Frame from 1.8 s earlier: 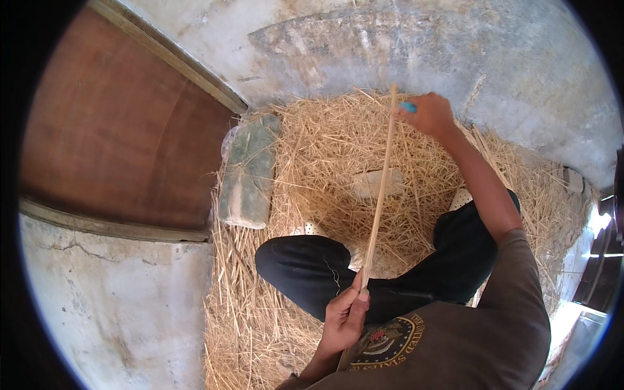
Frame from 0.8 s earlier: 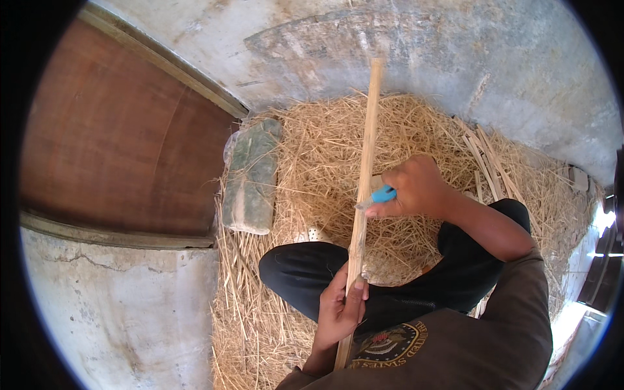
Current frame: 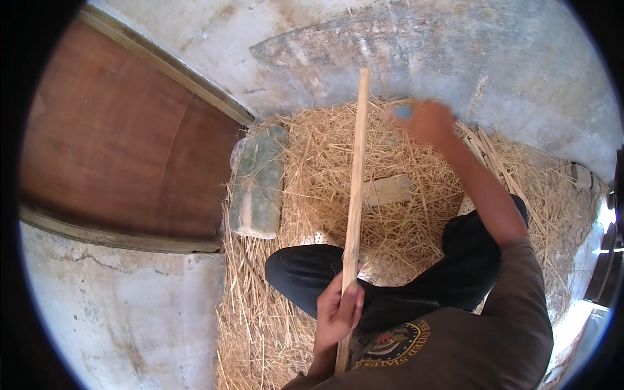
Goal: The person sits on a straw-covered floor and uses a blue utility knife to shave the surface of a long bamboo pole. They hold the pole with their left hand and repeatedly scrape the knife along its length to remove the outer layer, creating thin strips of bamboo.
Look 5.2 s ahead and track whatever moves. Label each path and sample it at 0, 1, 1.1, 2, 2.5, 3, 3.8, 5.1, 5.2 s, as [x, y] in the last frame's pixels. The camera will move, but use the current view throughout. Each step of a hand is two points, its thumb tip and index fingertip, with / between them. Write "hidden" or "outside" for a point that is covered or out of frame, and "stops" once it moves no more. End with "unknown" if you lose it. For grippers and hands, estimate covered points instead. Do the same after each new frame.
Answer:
long bamboo strip: [354, 220] [377, 233] [379, 233] [373, 211] [368, 218] [370, 223] [393, 235] [342, 239] [341, 238]
blue utility knife: [403, 113] [411, 112] [411, 113] [395, 203] [389, 187] [391, 166] [432, 108] [451, 96] [443, 100]
left hand: [356, 287]/[359, 268] [371, 296]/[375, 276] [375, 299]/[380, 279] [363, 283]/[362, 256] [363, 283]/[364, 257] [360, 288]/[363, 261] [378, 291]/[383, 267] [336, 295]/[345, 278] [333, 291]/[341, 272]
right hand: [397, 124]/[425, 125] [396, 130]/[420, 122] [403, 111]/[426, 109] [385, 221]/[413, 196] [378, 200]/[408, 180] [375, 196]/[408, 175] [421, 114]/[444, 111] [440, 91]/[452, 105] [429, 96]/[442, 108]

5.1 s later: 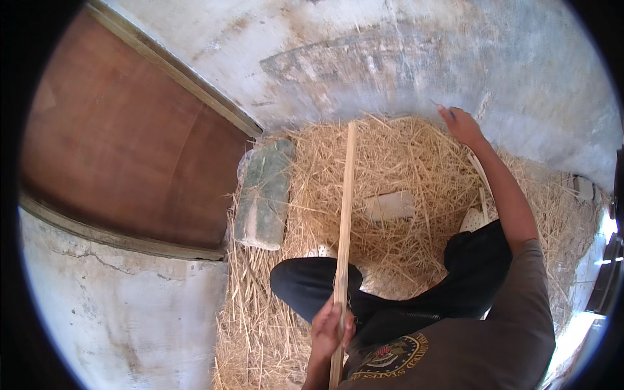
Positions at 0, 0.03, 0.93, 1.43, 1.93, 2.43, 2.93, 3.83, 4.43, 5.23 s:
long bamboo strip: [343, 253] [343, 252] [368, 237] [368, 239] [394, 247] [373, 228] [373, 233] [361, 236] [367, 236] [370, 242]
blue utility knife: [451, 114] [443, 118] [382, 237] [385, 222] [469, 109] [398, 188] [391, 202] [405, 183] [387, 208] [412, 182]
left hand: [337, 307]/[345, 290] [334, 303]/[342, 285] [355, 289]/[370, 273] [354, 295]/[370, 279] [372, 305]/[384, 292] [363, 289]/[370, 267] [363, 292]/[374, 274] [357, 296]/[358, 273] [363, 294]/[367, 272] [365, 307]/[361, 281]
right hand: [440, 110]/[452, 122] [430, 114]/[442, 126] [378, 242]/[401, 222] [375, 236]/[398, 218] [450, 97]/[459, 117] [385, 211]/[413, 197] [382, 210]/[412, 197] [390, 195]/[408, 185] [378, 220]/[403, 203] [397, 196]/[424, 187]

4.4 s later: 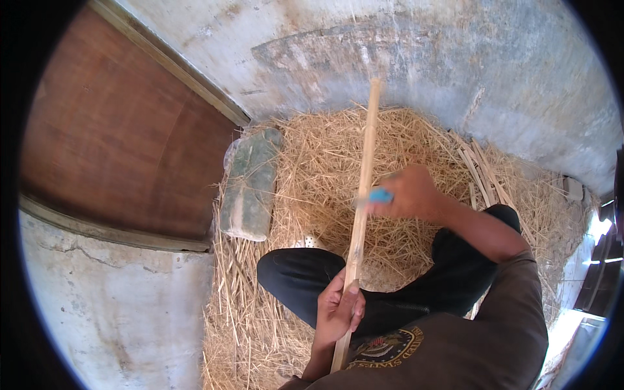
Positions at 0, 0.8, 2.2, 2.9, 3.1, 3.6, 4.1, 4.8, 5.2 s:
long bamboo strip: [359, 225] [361, 232] [346, 242] [353, 222] [361, 227] [356, 226] [385, 236] [356, 230] [359, 237]
blue utility knife: [379, 197] [405, 171] [474, 101] [370, 209] [385, 157] [373, 197] [432, 97] [375, 194] [382, 163]
left hand: [355, 285]/[358, 263] [356, 298]/[352, 272] [345, 303]/[346, 285] [347, 284]/[348, 258] [352, 291]/[351, 264] [352, 290]/[349, 263] [370, 318]/[370, 291] [357, 287]/[349, 266] [356, 297]/[347, 273]
right hand: [370, 209]/[395, 193] [389, 185]/[416, 177] [458, 93]/[473, 108] [360, 226]/[387, 206] [370, 169]/[398, 166] [362, 211]/[387, 198] [421, 96]/[441, 111] [363, 212]/[396, 199] [360, 224]/[391, 210]

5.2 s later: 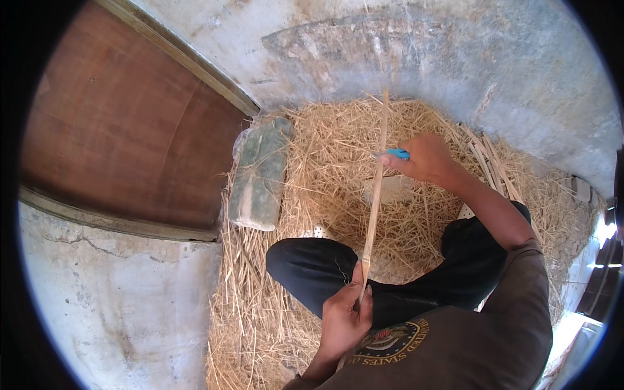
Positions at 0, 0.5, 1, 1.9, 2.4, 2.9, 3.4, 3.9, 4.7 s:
long bamboo strip: [371, 229] [377, 227] [387, 237] [366, 223] [366, 226] [369, 224] [379, 225] [416, 245] [366, 218]
blue utility knife: [397, 154] [401, 159] [425, 107] [380, 212] [387, 181] [392, 184] [405, 151] [489, 92] [390, 175]
left hand: [367, 290]/[359, 265] [369, 293]/[365, 267] [376, 310]/[374, 284] [362, 281]/[360, 257] [365, 286]/[361, 264] [363, 291]/[360, 266] [371, 294]/[367, 269] [382, 335]/[384, 309] [349, 282]/[366, 271]
right hand: [374, 215]/[404, 202] [385, 171]/[411, 168] [415, 110]/[435, 111] [372, 219]/[398, 200] [376, 193]/[403, 180] [378, 206]/[402, 188] [390, 159]/[415, 158] [471, 75]/[479, 94] [374, 200]/[405, 183]

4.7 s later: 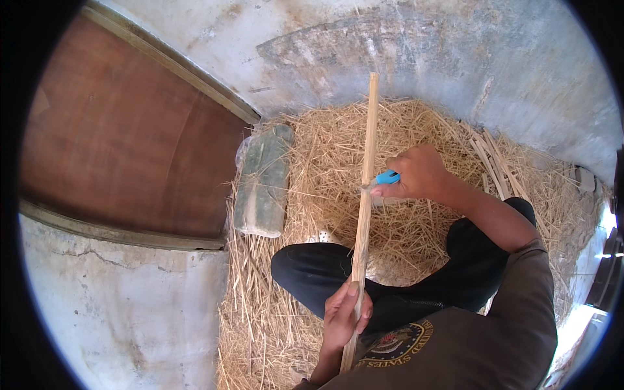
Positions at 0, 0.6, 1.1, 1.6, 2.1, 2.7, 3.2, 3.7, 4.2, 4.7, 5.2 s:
long bamboo strip: [364, 222] [369, 222] [393, 233] [362, 223] [356, 221] [343, 224] [344, 223] [348, 222] [369, 224] [364, 228] [387, 238]
blue utility knife: [386, 178] [396, 137] [435, 104] [394, 182] [396, 175] [389, 173] [387, 182] [376, 207] [391, 159] [381, 199] [422, 104]
left hand: [349, 287]/[366, 275] [355, 291]/[372, 278] [374, 292]/[388, 284] [349, 287]/[359, 267] [348, 288]/[353, 265] [337, 286]/[343, 265] [336, 285]/[344, 264] [339, 284]/[347, 262] [360, 291]/[363, 268] [361, 300]/[357, 276] [373, 314]/[371, 288]
right hand: [371, 204]/[403, 186] [382, 147]/[410, 138] [431, 92]/[453, 98] [385, 198]/[405, 183] [378, 182]/[402, 192] [380, 183]/[391, 185] [387, 191]/[392, 186] [368, 226]/[391, 206] [376, 179]/[402, 173] [373, 201]/[397, 187] [407, 107]/[424, 109]

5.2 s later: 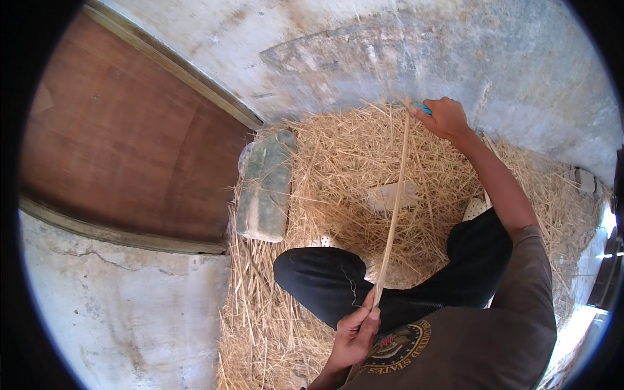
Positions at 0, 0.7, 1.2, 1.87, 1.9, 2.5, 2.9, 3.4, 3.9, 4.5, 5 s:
long bamboo strip: [390, 239] [358, 227] [372, 227] [391, 239] [390, 240] [361, 216] [369, 213] [368, 220] [386, 225] [368, 215] [374, 217]
blue utility knife: [424, 108] [406, 160] [397, 148] [427, 107] [424, 108] [406, 164] [395, 173] [391, 168] [422, 105] [433, 124] [396, 160]
left hand: [376, 314]/[374, 288] [348, 289]/[358, 268] [361, 295]/[364, 271] [373, 305]/[381, 286] [373, 305]/[381, 287] [350, 276]/[363, 261] [365, 283]/[373, 266] [364, 285]/[372, 268] [374, 300]/[383, 282] [355, 283]/[372, 285] [360, 275]/[374, 290]
right hand: [410, 111]/[426, 113] [391, 167]/[414, 167] [383, 158]/[406, 156] [414, 112]/[431, 110] [413, 113]/[431, 110] [393, 174]/[414, 172] [382, 190]/[412, 177] [382, 185]/[410, 165] [410, 103]/[434, 108] [412, 119]/[433, 133] [383, 186]/[410, 170]

